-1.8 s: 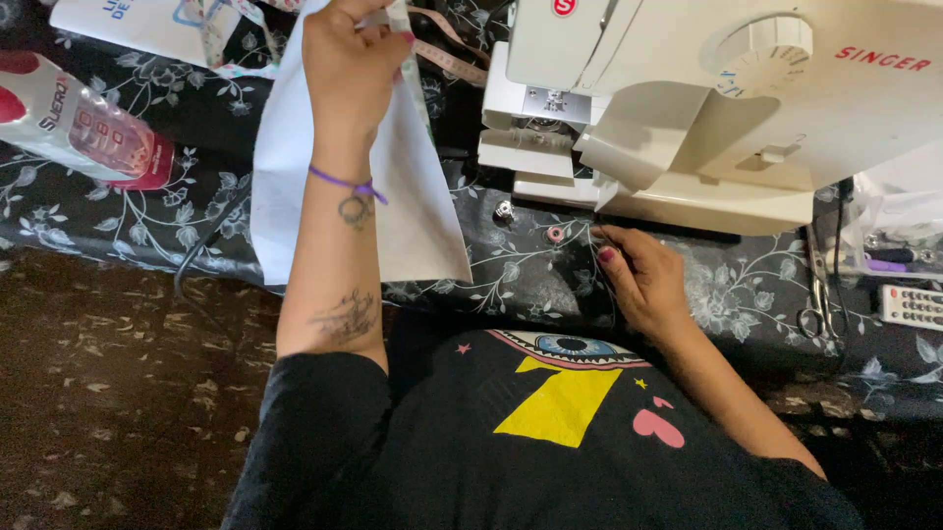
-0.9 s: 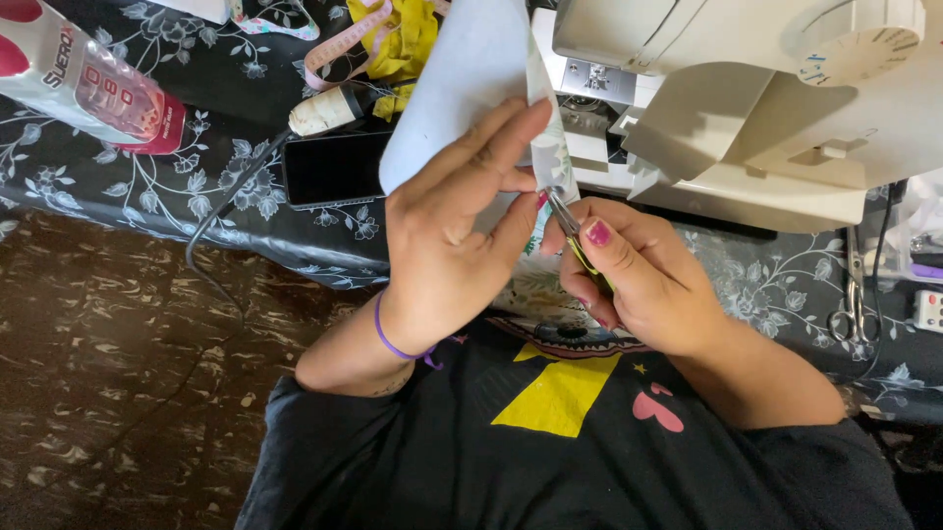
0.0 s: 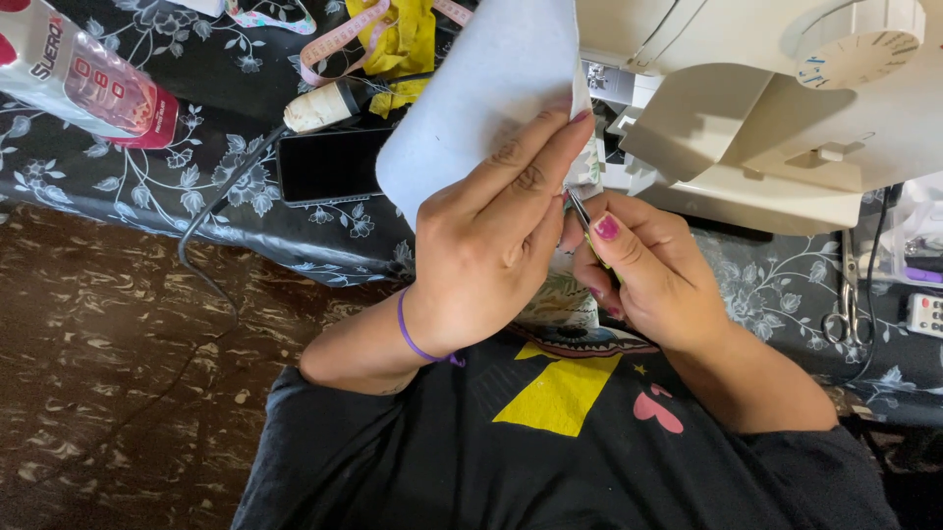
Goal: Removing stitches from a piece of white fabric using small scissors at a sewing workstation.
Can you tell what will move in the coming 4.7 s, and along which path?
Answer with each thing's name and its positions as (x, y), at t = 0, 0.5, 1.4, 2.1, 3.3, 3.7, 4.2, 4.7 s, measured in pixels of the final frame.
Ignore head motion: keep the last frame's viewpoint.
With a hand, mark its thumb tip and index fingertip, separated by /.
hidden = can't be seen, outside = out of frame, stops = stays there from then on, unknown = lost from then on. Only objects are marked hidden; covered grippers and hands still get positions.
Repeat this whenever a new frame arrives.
white fabric with leaf-print side: (489, 106) (497, 106) (504, 113) (507, 113) (527, 114) (525, 112) (533, 116) (532, 115)
small yellow-handled thread snips: (592, 237) (599, 245) (609, 254) (613, 251) (619, 254) stops
left hand: (541, 171)/(583, 128) (546, 180)/(592, 138) (570, 190)/(609, 145) (570, 190)/(615, 145) (586, 201)/(633, 160) (578, 201)/(618, 145) (574, 195)/(626, 158) (589, 193)/(630, 155)
right hand: (601, 221)/(571, 247) (612, 227)/(575, 252) (621, 234)/(580, 259) (617, 223)/(592, 258) (627, 223)/(596, 259) (630, 230)/(605, 277) (631, 233)/(593, 272) (639, 232)/(599, 270)

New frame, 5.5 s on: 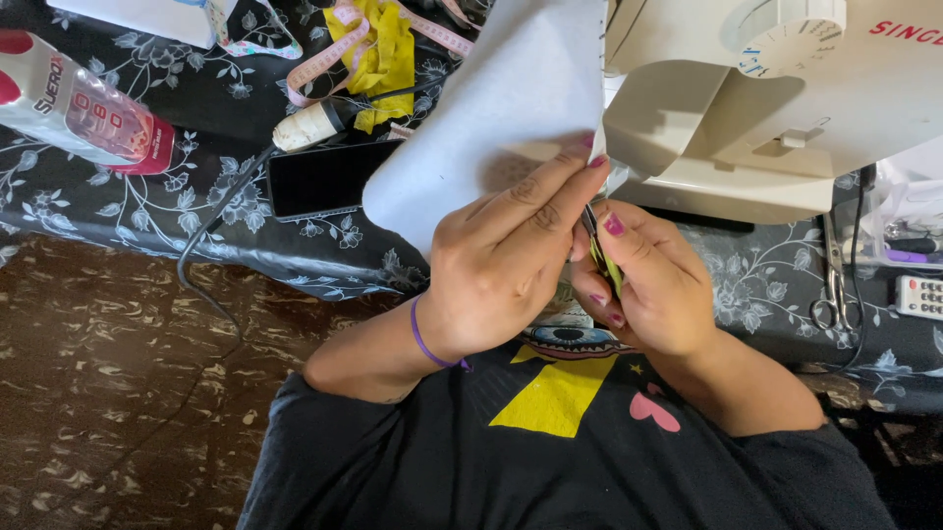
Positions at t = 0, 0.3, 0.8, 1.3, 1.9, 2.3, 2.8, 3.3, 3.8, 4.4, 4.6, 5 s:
white fabric with leaf-print side: (508, 125) (505, 121) (505, 131) (505, 139) (514, 138) (514, 146) (517, 148) (516, 153) (519, 162) (530, 163) (529, 160) (533, 156)
small yellow-handled thread snips: (598, 250) (598, 256) (595, 263) (597, 269) (603, 274) (598, 282) (599, 284) (600, 288) (604, 296) (609, 291) stops
left hand: (563, 207)/(596, 168) (557, 193)/(586, 158) (550, 200)/(590, 167) (552, 213)/(596, 181) (570, 210)/(597, 178) (559, 220)/(600, 185) (561, 226)/(603, 192) (565, 228)/(603, 197) (570, 235)/(610, 206) (580, 240)/(620, 214) stops
right hand: (610, 214)/(579, 256) (608, 228)/(577, 267) (604, 237)/(573, 276) (608, 239)/(576, 277) (617, 247)/(584, 287) (610, 256)/(579, 294) (613, 255)/(581, 293) (613, 261)/(583, 298) (620, 267)/(587, 305) (623, 263)/(593, 300) stops

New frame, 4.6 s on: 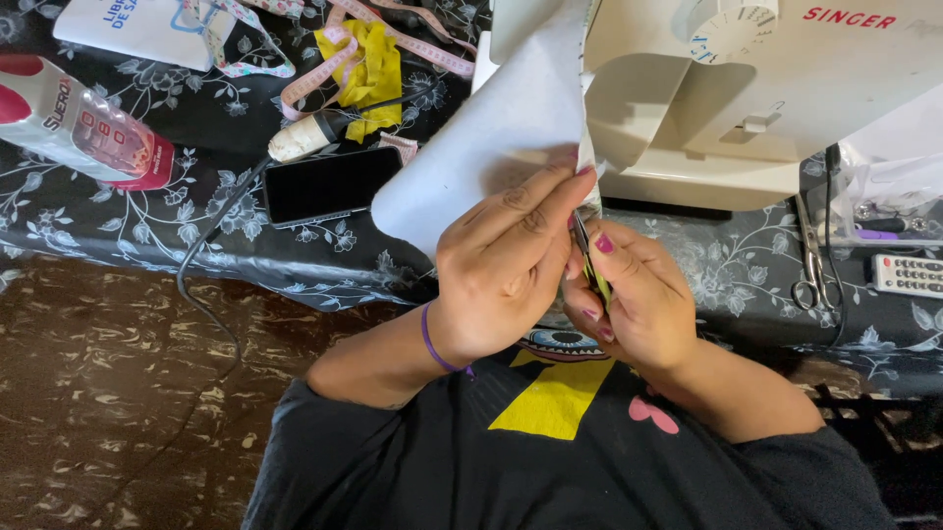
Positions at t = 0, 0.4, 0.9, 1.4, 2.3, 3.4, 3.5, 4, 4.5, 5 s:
white fabric with leaf-print side: (504, 140) (507, 136) (505, 135) (509, 134) (512, 131) (516, 129) stops
right hand: (598, 236)/(578, 275) (600, 233)/(574, 272) (594, 228)/(575, 269) (596, 229)/(573, 268) (602, 230)/(579, 268) (603, 219)/(585, 259) stops

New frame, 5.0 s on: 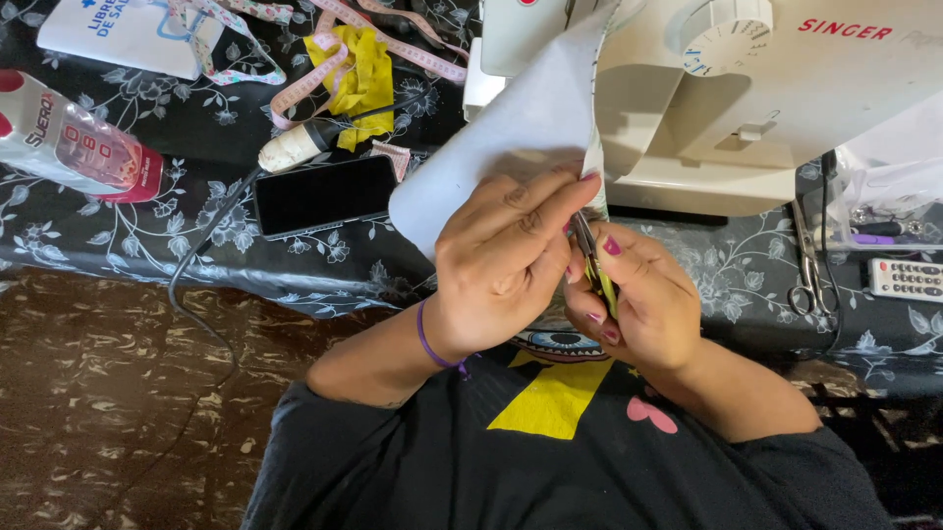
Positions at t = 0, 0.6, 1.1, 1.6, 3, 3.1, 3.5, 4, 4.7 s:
white fabric with leaf-print side: (513, 147) (516, 150) (511, 152) (511, 157) (530, 229) (533, 228) (538, 190) (532, 161) (568, 252)
small yellow-handled thread snips: (594, 265) (595, 265) (594, 271) (634, 272) (633, 195) (631, 194) (654, 177) (625, 238) (699, 225)
left hand: (555, 212)/(588, 187) (554, 217)/(592, 189) (548, 210)/(579, 177) (559, 211)/(567, 176) (576, 191)/(559, 184) (573, 202)/(559, 193) (566, 204)/(563, 195) (580, 175)/(582, 177) (605, 181)/(612, 201)
right hand: (602, 236)/(579, 278) (605, 233)/(579, 273) (603, 248)/(572, 283) (567, 287)/(626, 257) (552, 221)/(614, 201) (552, 221)/(610, 200) (576, 199)/(632, 188) (571, 209)/(618, 234) (615, 217)/(682, 226)

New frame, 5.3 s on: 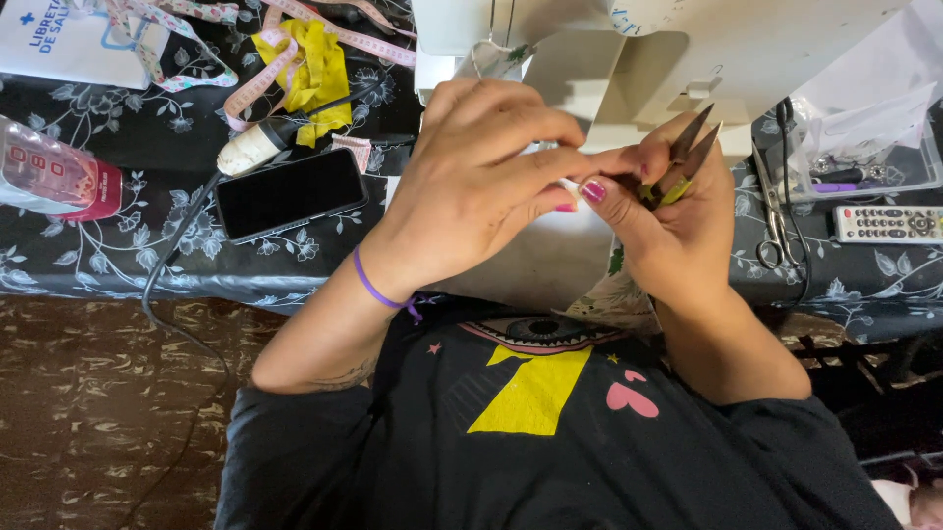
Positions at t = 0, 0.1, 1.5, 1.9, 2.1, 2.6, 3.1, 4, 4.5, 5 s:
white fabric with leaf-print side: (542, 243) (542, 242) (530, 251) (528, 258) (527, 260) (527, 271) (550, 264) (555, 258) (557, 264) (560, 265)
small yellow-handled thread snips: (679, 168) (679, 166) (719, 149) (669, 193) (634, 224) (612, 211) (616, 204) stops
left hand: (582, 190)/(590, 160) (571, 170)/(579, 180) (565, 195)/(563, 168) (569, 185)/(570, 176) (566, 181)/(570, 183) (580, 193)/(587, 166) (581, 182)/(594, 167) (587, 183)/(592, 158) stops
right hand: (587, 181)/(647, 177) (587, 188)/(647, 178) (626, 182)/(685, 163) (737, 178)/(712, 172) (649, 251)/(633, 220) (637, 230)/(641, 227) (636, 222)/(649, 221) (635, 209)/(654, 224) (635, 217)/(647, 221) (642, 213)/(649, 219)

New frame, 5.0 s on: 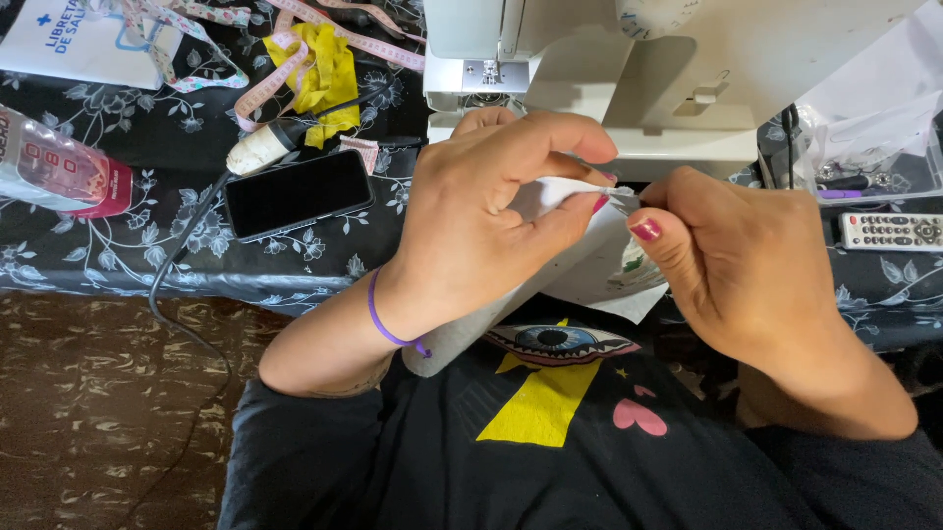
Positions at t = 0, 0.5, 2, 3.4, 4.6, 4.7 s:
small yellow-handled thread snips: (625, 206) (622, 203) (614, 197) stops
left hand: (590, 187)/(604, 160) (592, 184)/(609, 161) (581, 184)/(608, 156) (591, 176)/(612, 151) (590, 173)/(606, 152) (577, 173)/(603, 149)
right hand: (647, 218)/(653, 224) (644, 215)/(663, 230) (634, 213)/(654, 225) (628, 197)/(661, 222) (627, 197)/(657, 224) (629, 206)/(658, 226)

